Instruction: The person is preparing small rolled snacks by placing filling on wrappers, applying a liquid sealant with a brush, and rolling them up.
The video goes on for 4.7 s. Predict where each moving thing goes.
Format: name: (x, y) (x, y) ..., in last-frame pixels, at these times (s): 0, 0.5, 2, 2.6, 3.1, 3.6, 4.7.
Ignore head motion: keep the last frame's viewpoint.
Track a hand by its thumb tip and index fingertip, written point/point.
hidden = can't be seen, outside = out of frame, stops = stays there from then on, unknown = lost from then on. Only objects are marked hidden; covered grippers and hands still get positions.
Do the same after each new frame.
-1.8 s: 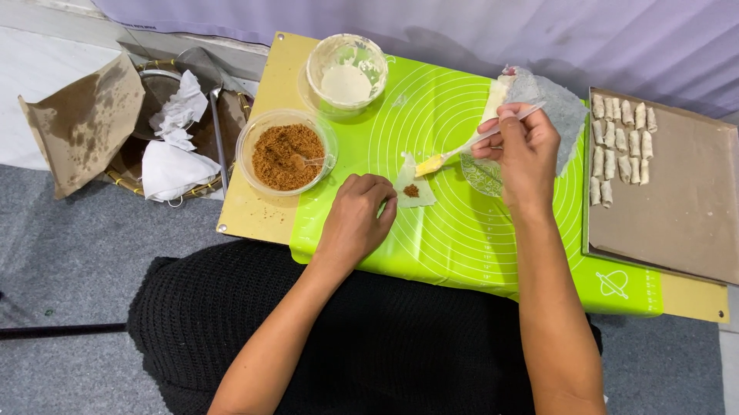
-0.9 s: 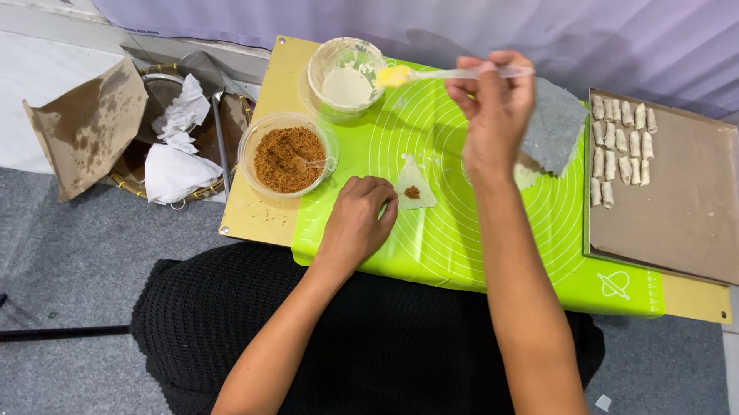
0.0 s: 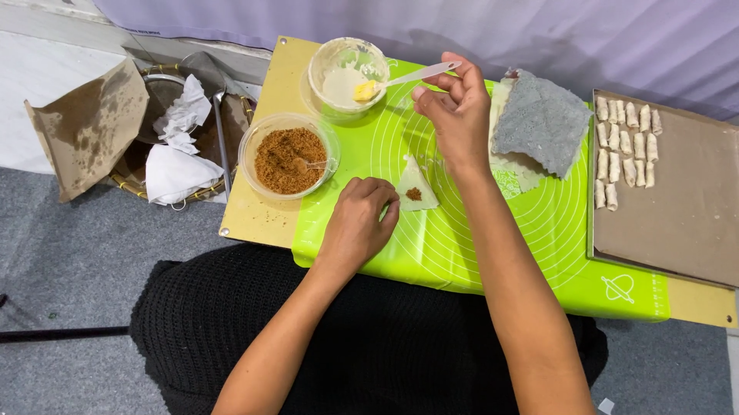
right hand: (418, 90)/(442, 59) (442, 183)/(444, 171) (431, 219)/(416, 206) (422, 220)/(414, 214) stops

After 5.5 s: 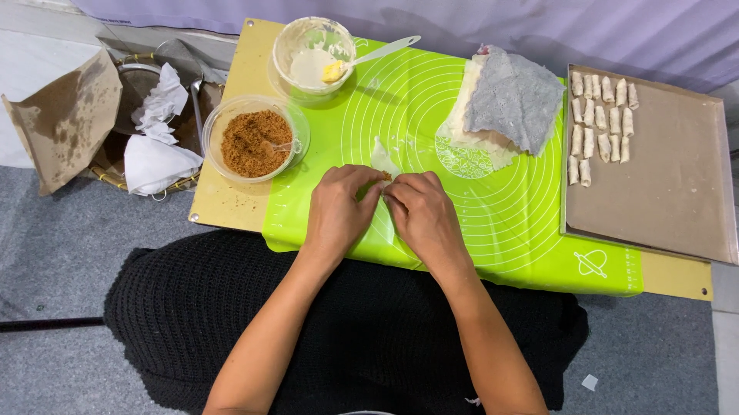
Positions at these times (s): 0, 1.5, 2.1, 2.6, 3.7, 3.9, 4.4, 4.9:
right hand: (389, 197)/(382, 194) (411, 188)/(416, 186) (401, 184)/(401, 183) (393, 179)/(396, 173) (399, 199)/(399, 184) (399, 203)/(398, 187) (388, 181)/(388, 169) (389, 182)/(389, 168)

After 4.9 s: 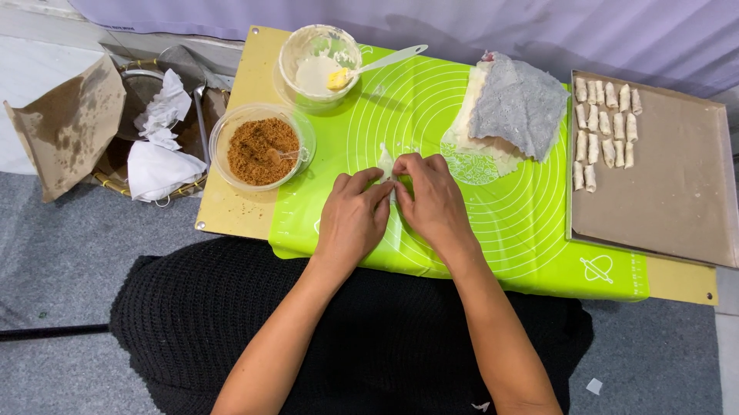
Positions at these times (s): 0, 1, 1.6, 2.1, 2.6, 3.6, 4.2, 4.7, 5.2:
right hand: (397, 189)/(397, 175) (397, 196)/(395, 196) (397, 193)/(393, 195) (396, 198)/(395, 197) stops

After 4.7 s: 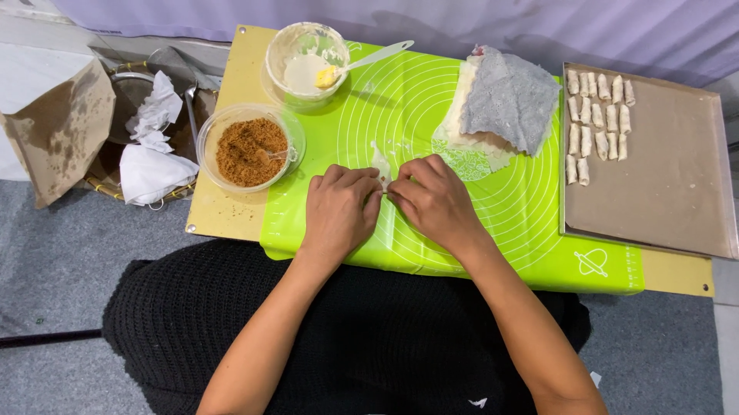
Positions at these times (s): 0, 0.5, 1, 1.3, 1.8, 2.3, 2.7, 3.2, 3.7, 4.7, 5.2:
left hand: (378, 193)/(378, 191) (382, 193)/(380, 189) (381, 190)/(379, 187) (380, 191)/(378, 187) (381, 188)/(380, 187) (377, 188)/(378, 187) (376, 190)/(374, 182) (378, 186)/(376, 187) (375, 188)/(374, 183) (379, 182)/(376, 182) (366, 188)/(367, 172)
right hand: (395, 192)/(394, 193) (396, 188)/(393, 191) (396, 187)/(394, 190) (394, 187)/(396, 193) (398, 187)/(392, 188) (395, 182)/(393, 187) (390, 180)/(395, 190) (394, 182)/(395, 180) (393, 177)/(394, 184) (395, 176)/(395, 184) (391, 167)/(390, 178)

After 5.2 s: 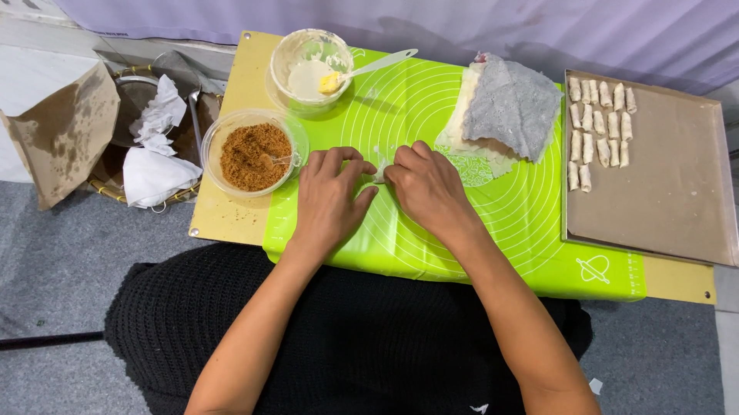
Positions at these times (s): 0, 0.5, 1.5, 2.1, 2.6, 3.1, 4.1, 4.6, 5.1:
thin wrapper with brown filling: (380, 176) (383, 174) (385, 169) (384, 165) (384, 161) (381, 159) (391, 151) (552, 167) (606, 179)
left hand: (369, 191)/(369, 175) (379, 181)/(375, 182) (379, 175)/(378, 174) (380, 170)/(377, 172) (376, 162)/(372, 168) (376, 157)/(374, 161) (377, 150)/(386, 138) (511, 189)/(527, 172) (567, 212)/(578, 189)
right hand: (394, 170)/(392, 181) (392, 175)/(390, 175) (395, 170)/(392, 173) (394, 164)/(391, 171) (390, 153)/(387, 159) (394, 153)/(390, 161) (396, 157)/(405, 155) (552, 175)/(560, 174) (608, 188)/(607, 191)

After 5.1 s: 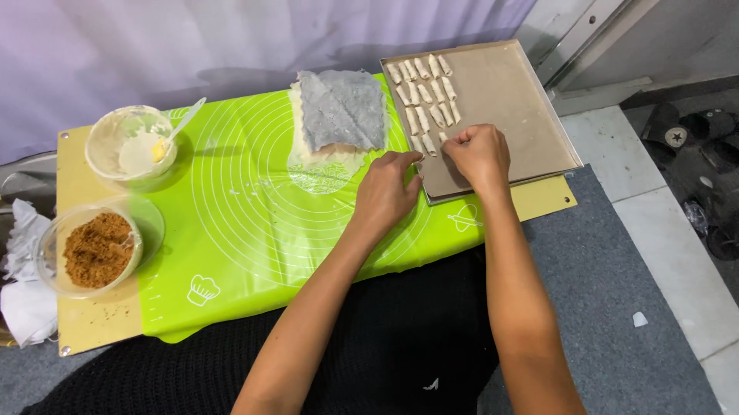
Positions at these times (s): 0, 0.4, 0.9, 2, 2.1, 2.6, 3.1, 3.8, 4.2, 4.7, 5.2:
gray cloth: (343, 110) (343, 110) (343, 110) (338, 100) (338, 97) (343, 91) (339, 102) stops
thin plain triangular wrapper: hidden hidden hidden hidden hidden hidden (342, 153) (263, 236) (261, 245) (260, 239) (255, 238)
left hand: (418, 180)/(420, 158) (407, 176)/(411, 153) (406, 172)/(411, 151) (323, 129)/(316, 129) (325, 121)/(320, 123) (325, 101)/(324, 95) (319, 128)/(331, 120) (244, 254)/(257, 243) (233, 269)/(247, 247) (251, 260)/(253, 250) (257, 256)/(255, 253)
right hand: (448, 146)/(451, 148) (441, 144)/(444, 151) (446, 141)/(450, 152) (356, 135)/(357, 133) (356, 123)/(358, 120) (353, 136)/(362, 117) (361, 149)/(354, 146) (283, 238)/(269, 239) (294, 229)/(273, 233) (280, 241)/(275, 237) (274, 241)/(267, 229)

